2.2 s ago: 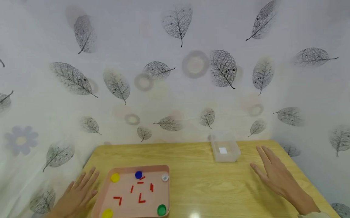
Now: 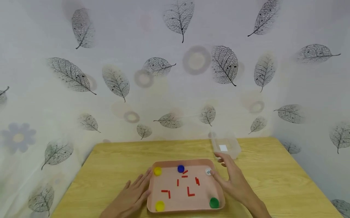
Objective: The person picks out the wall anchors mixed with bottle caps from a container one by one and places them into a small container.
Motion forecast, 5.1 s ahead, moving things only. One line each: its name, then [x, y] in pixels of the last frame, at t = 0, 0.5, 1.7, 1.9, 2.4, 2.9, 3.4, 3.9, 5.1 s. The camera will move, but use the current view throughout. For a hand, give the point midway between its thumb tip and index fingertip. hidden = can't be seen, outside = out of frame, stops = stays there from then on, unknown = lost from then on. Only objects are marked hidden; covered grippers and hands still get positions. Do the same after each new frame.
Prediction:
pink plastic tray: [185, 185] [195, 184] stops
red wall anchor: [191, 195] [191, 195] [201, 189] [200, 190] [198, 193] [198, 191] [206, 182] [220, 170] [230, 144]
left hand: [151, 181] [161, 179] unknown
right hand: [212, 162] [204, 174] [206, 196] [205, 197] [204, 197] [204, 195] [210, 184] [219, 169] [232, 147]

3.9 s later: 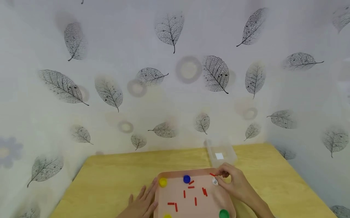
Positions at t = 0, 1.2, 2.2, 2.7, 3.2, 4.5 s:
red wall anchor: [213, 175] [224, 150] [222, 152] hidden hidden hidden
right hand: [215, 177] [228, 154] [226, 155] [226, 155] [227, 154] [210, 181]

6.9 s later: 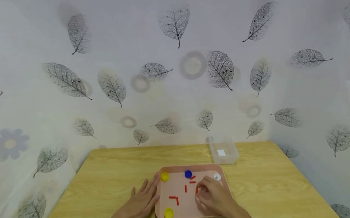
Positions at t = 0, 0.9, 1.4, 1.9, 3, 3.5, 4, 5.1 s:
red wall anchor: [197, 190] [201, 182] [205, 173] [213, 160] [225, 149] [228, 150] [226, 149] hidden
right hand: [197, 193] [201, 186] [206, 176] [214, 162] [226, 151] [230, 151] [227, 151] [226, 151]

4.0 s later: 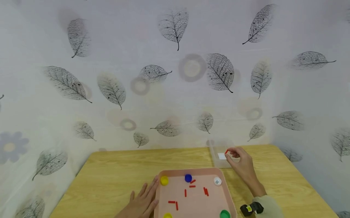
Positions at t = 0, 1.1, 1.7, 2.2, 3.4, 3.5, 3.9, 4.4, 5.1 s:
right hand: [227, 153] [227, 153] [226, 153] [218, 158] [181, 187] [179, 190] [178, 200] [177, 209] [176, 210]

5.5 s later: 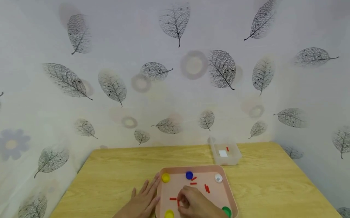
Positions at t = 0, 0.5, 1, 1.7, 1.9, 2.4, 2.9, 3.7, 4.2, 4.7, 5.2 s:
red wall anchor: [178, 202] [179, 198] [183, 188] [196, 171] [202, 165] [213, 156] [223, 147] [230, 147] [230, 149] [227, 155] hidden
right hand: [177, 208] [179, 201] [184, 190] [197, 174] [202, 169] [213, 158] [224, 150] [231, 150] stops

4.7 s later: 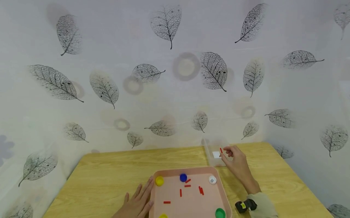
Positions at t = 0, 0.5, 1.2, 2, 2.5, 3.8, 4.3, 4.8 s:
right hand: [222, 153] [223, 152] [222, 149] [205, 159] [192, 168] [170, 198] [168, 204] [167, 206]

